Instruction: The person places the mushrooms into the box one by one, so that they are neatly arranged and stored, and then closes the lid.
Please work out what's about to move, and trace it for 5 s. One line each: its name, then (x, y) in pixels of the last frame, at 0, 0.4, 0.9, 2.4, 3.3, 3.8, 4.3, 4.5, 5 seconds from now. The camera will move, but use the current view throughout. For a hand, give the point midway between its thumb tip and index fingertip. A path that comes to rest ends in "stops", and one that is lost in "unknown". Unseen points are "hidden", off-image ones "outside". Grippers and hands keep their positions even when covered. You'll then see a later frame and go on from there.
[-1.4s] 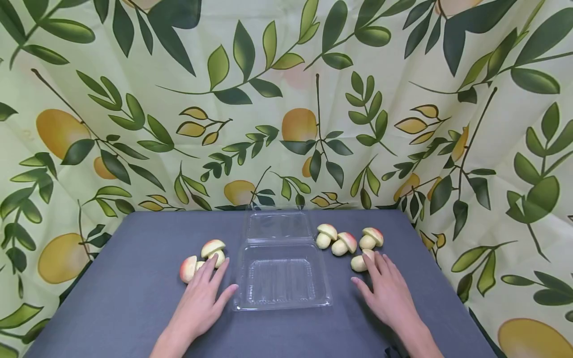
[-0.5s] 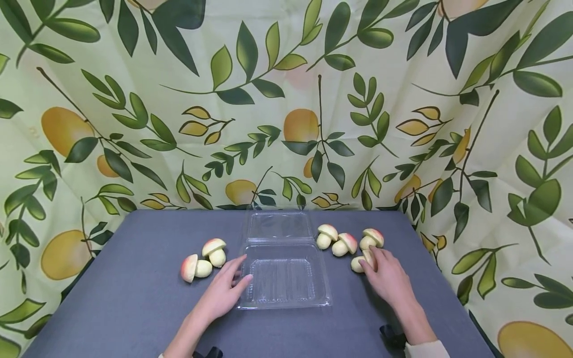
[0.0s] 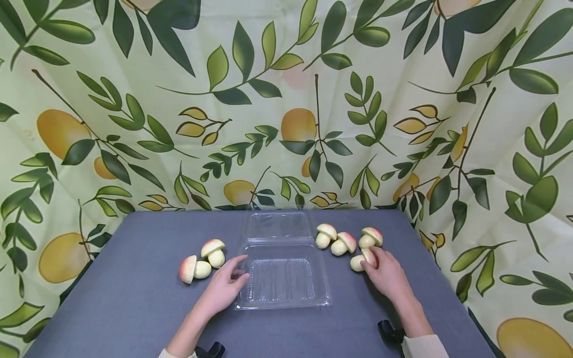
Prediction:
red-capped toy mushroom: (364, 261) (363, 262) (355, 262) (325, 254) (295, 258) (281, 260) (270, 265) (267, 266) (262, 269)
right hand: (371, 258) (370, 258) (360, 258) (330, 248) (298, 254) (284, 256) (271, 261) (268, 261) (262, 264)

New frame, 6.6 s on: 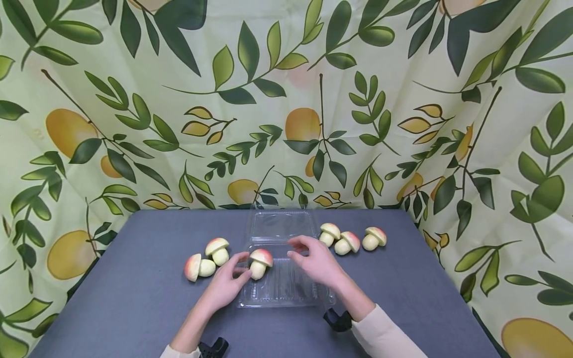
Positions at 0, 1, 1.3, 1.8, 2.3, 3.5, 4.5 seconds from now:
red-capped toy mushroom: (347, 243) (347, 243) (347, 243) (347, 243) (346, 243) (346, 251) (338, 251)
right hand: (290, 250) (335, 236) (346, 234) (357, 231) (356, 237) (354, 245) (345, 245)

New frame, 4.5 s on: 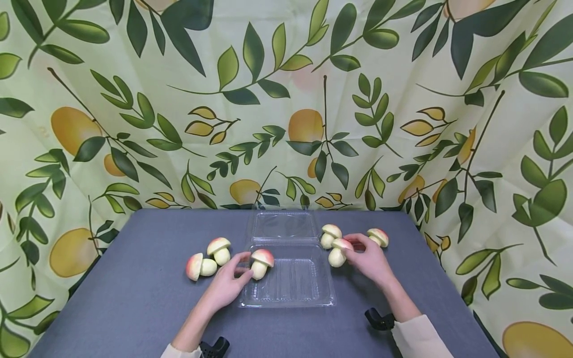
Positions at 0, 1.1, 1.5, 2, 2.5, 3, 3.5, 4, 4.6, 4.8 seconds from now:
red-capped toy mushroom: (340, 252) (319, 250) (306, 256) (297, 258) (289, 260) (286, 262) stops
right hand: (347, 247) (324, 244) (311, 250) (300, 252) (292, 255) (288, 257) (286, 258) (292, 258) (306, 251) (312, 248)

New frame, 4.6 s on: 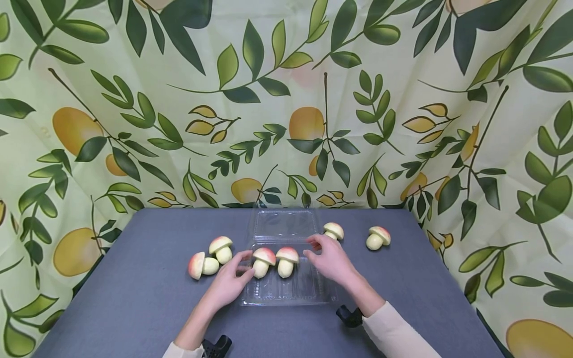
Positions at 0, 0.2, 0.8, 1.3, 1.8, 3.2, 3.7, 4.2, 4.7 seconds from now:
right hand: (307, 249) (314, 246) (330, 238) (342, 227) (340, 225) (337, 229) (340, 229) (339, 228) (331, 235)

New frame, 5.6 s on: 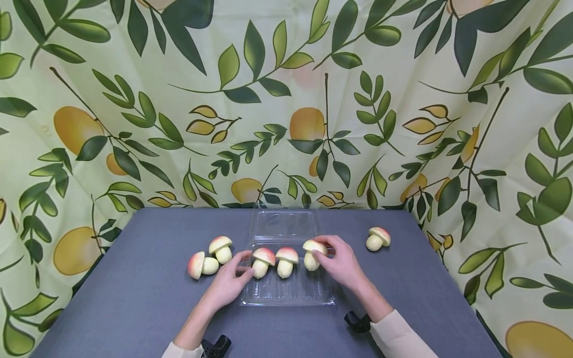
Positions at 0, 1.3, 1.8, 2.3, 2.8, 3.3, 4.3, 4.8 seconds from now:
red-capped toy mushroom: (313, 254) (307, 264) stops
red-capped toy mushroom: (378, 238) (378, 238) (378, 238) (378, 238) (378, 238) (378, 238) (375, 239) (365, 244)
right hand: (316, 249) (318, 253) (334, 245) (355, 236) (371, 229) (383, 228) (381, 231) (372, 236)

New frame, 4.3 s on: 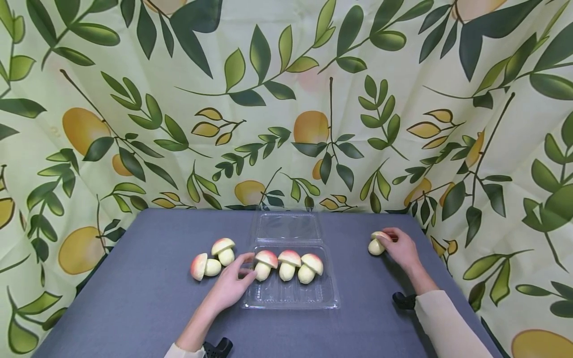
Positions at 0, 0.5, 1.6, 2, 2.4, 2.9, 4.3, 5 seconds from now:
red-capped toy mushroom: (379, 243) (369, 247) (350, 253) (345, 253) (338, 256) (330, 261) (317, 280) (314, 287)
right hand: (385, 235) (375, 240) (355, 245) (350, 246) (343, 249) (334, 254) (317, 275) (313, 285)

